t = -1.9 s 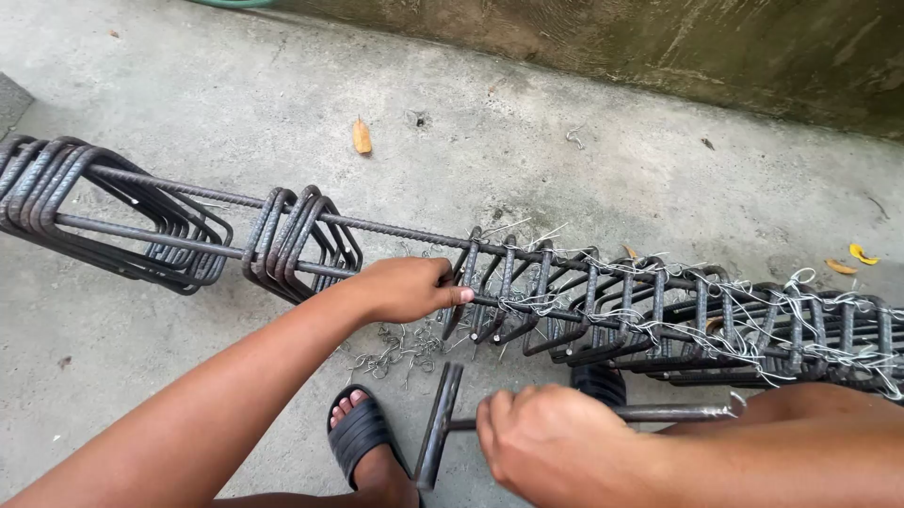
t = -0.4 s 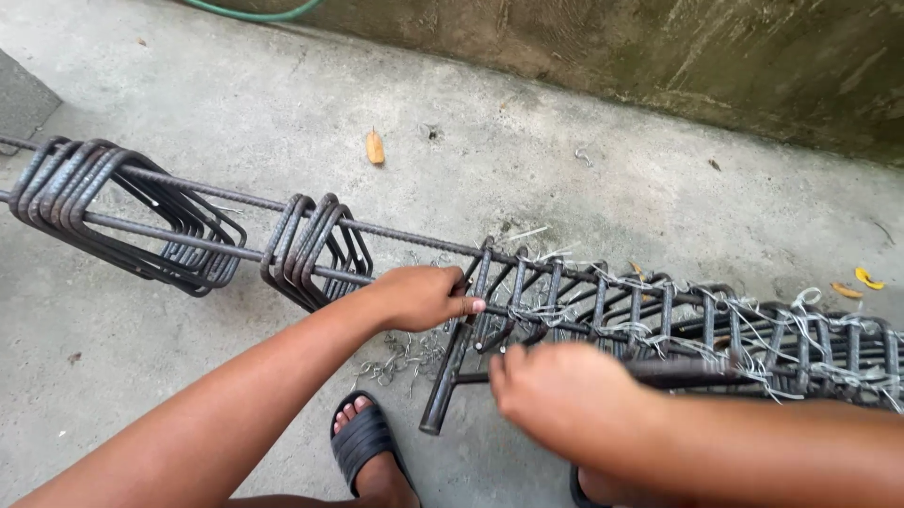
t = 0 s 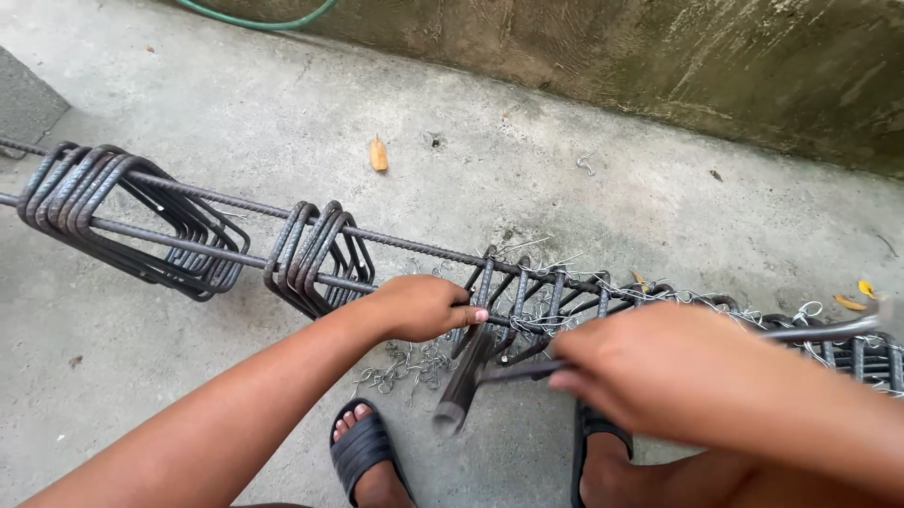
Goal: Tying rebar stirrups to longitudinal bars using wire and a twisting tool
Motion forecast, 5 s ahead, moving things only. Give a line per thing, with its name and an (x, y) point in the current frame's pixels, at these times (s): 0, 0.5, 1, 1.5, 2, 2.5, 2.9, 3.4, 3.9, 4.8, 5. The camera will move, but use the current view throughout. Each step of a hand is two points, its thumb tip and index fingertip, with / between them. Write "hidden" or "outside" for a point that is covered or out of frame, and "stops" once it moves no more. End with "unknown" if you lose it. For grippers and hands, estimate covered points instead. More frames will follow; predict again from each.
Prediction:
T-shaped metal twisting tool with hooked end: (593, 360) (644, 259) (639, 259) (617, 266) (602, 266) (646, 221) (630, 253) (631, 268) (612, 261) (611, 229) (592, 253)
right hand: (562, 384)/(598, 378) (631, 257)/(647, 284) (619, 264)/(654, 266) (604, 269)/(625, 276) (586, 266)/(606, 278) (631, 219)/(644, 246) (613, 258)/(643, 261) (606, 276)/(642, 275) (598, 261)/(620, 268) (608, 213)/(594, 236) (586, 241)/(581, 267)

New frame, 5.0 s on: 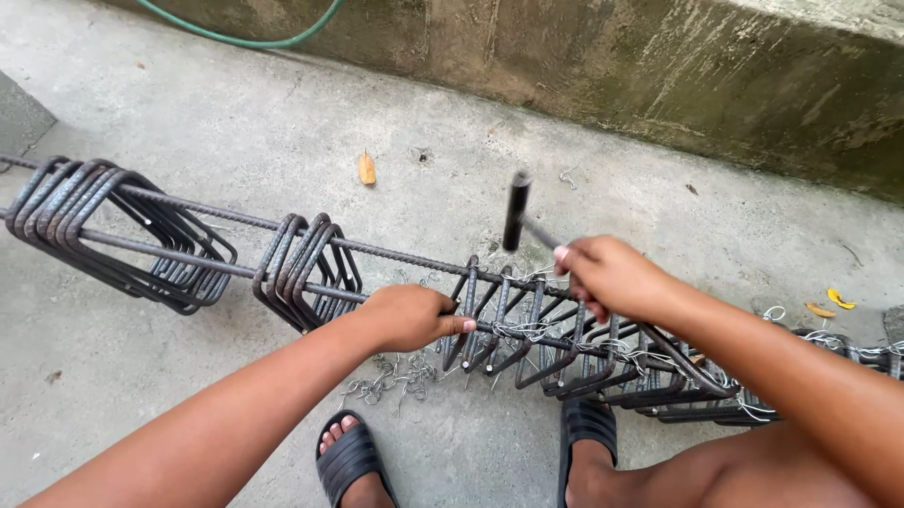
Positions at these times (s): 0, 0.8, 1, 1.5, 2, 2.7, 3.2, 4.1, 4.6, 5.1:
T-shaped metal twisting tool with hooked end: (572, 262) (584, 233) (581, 239) (580, 230) (578, 282) (545, 312) (583, 367) (580, 330) (569, 332) (621, 296)
left hand: (473, 322)/(440, 331) (474, 323)/(442, 328) (474, 321)/(444, 327) (472, 322)/(446, 328) (463, 344)/(438, 334) (444, 344)/(440, 328) (453, 346)/(431, 331) (462, 347)/(434, 330) (467, 346)/(434, 329) (478, 335)/(424, 329)
right hand: (567, 251)/(563, 276) (574, 237)/(573, 239) (571, 243)/(571, 248) (568, 229)/(567, 234) (576, 286)/(568, 282) (539, 321)/(542, 312) (574, 380)/(589, 379) (567, 348)/(585, 353) (558, 346)/(575, 350) (609, 314)/(613, 303)

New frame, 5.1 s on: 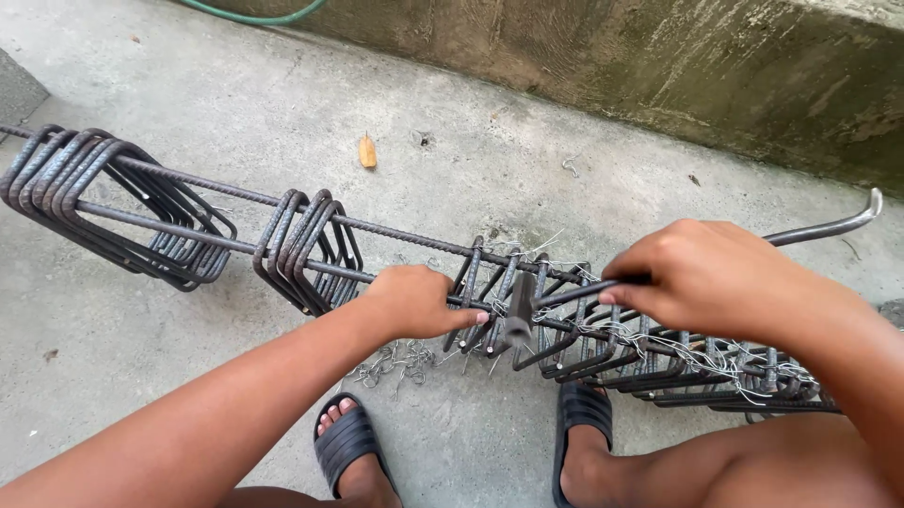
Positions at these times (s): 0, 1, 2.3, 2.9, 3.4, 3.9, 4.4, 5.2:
T-shaped metal twisting tool with hooked end: (629, 279) (584, 253) (585, 255) (564, 264) (549, 254) (547, 227) (543, 231) (537, 224)
left hand: (482, 319)/(428, 312) (487, 323)/(436, 305) (490, 322)/(437, 306) (439, 324)/(425, 305) (446, 316)/(401, 300) (463, 303)/(405, 297) (464, 305)/(405, 296) (460, 301)/(422, 298)
right hand: (616, 297)/(619, 287) (578, 256)/(573, 258) (574, 260)/(579, 263) (555, 269)/(560, 273) (544, 260)/(551, 263) (544, 232)/(545, 235) (536, 236)/(539, 239) (533, 229)/(538, 232)

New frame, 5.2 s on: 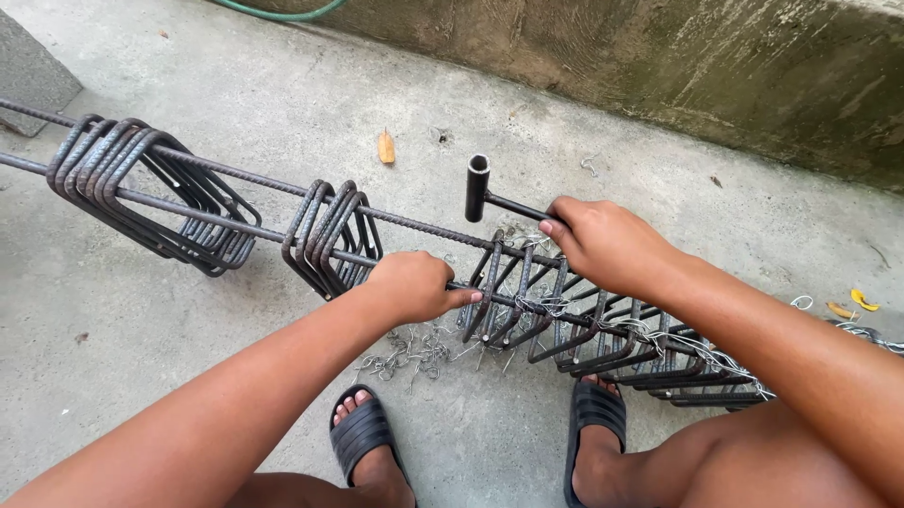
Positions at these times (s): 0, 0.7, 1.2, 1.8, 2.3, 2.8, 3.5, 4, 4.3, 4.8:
T-shaped metal twisting tool with hooked end: (557, 222) (571, 218) (566, 219) (565, 232) (576, 231) (568, 236) (570, 235) (572, 239) (571, 228) (571, 221)
right hand: (553, 227)/(558, 230) (567, 221)/(571, 227) (557, 223)/(563, 230) (559, 233)/(566, 242) (570, 231)/(579, 241) (561, 239)/(569, 246) (560, 239)/(571, 246) (563, 239)/(573, 248) (557, 227)/(564, 237) (565, 222)/(571, 229)

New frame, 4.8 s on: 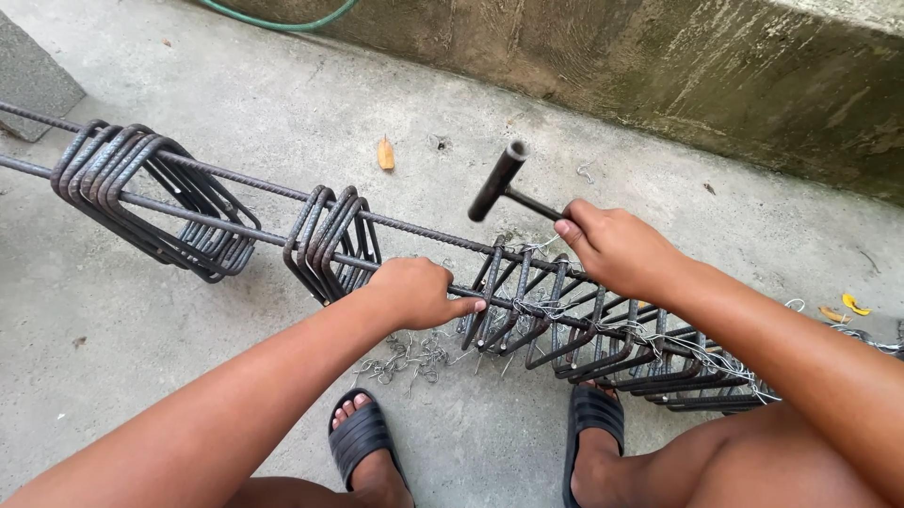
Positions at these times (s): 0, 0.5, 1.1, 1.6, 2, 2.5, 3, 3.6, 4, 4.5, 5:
T-shaped metal twisting tool with hooked end: (568, 223) (582, 233) (606, 227) (618, 221) (625, 217) (592, 268) (596, 245) (620, 218) (629, 216) (623, 225) (603, 257)
right hand: (563, 224)/(568, 232) (575, 232)/(584, 243) (598, 228)/(613, 242) (608, 218)/(617, 230) (611, 216)/(618, 229) (581, 262)/(593, 273) (586, 242)/(599, 253) (612, 213)/(613, 227) (620, 205)/(612, 221) (616, 205)/(607, 225) (590, 247)/(588, 266)

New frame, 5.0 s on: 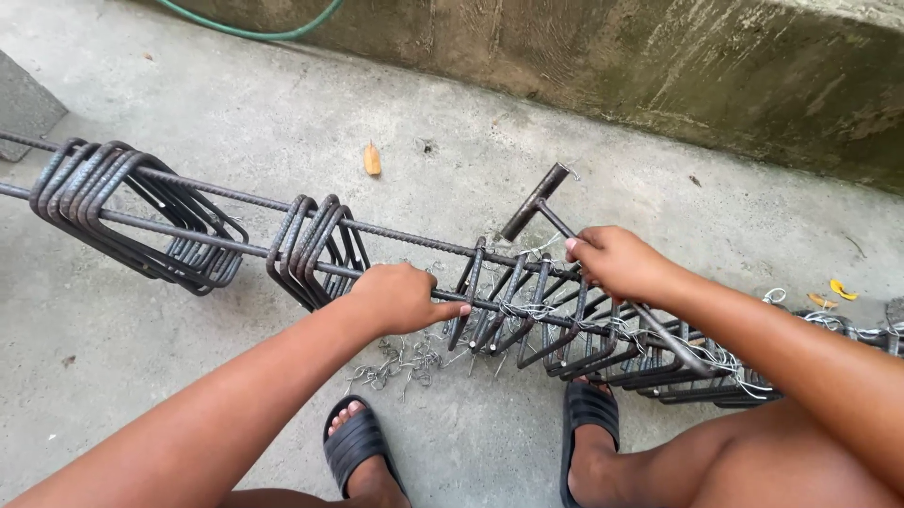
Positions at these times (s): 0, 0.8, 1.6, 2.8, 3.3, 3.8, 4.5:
T-shaped metal twisting tool with hooked end: (588, 254) (580, 231) (568, 287) (619, 268) (614, 261) (603, 271) (624, 325)
left hand: (467, 308)/(421, 302) (450, 321)/(422, 303) (431, 315)/(420, 300) (499, 279)/(478, 298) (507, 276)/(478, 280) (502, 274)/(475, 279) (500, 275)/(476, 287)
right hand: (574, 244)/(574, 264) (575, 232)/(566, 239) (561, 292)/(562, 293) (611, 246)/(595, 264) (609, 234)/(590, 249) (592, 251)/(577, 264) (631, 330)/(603, 330)

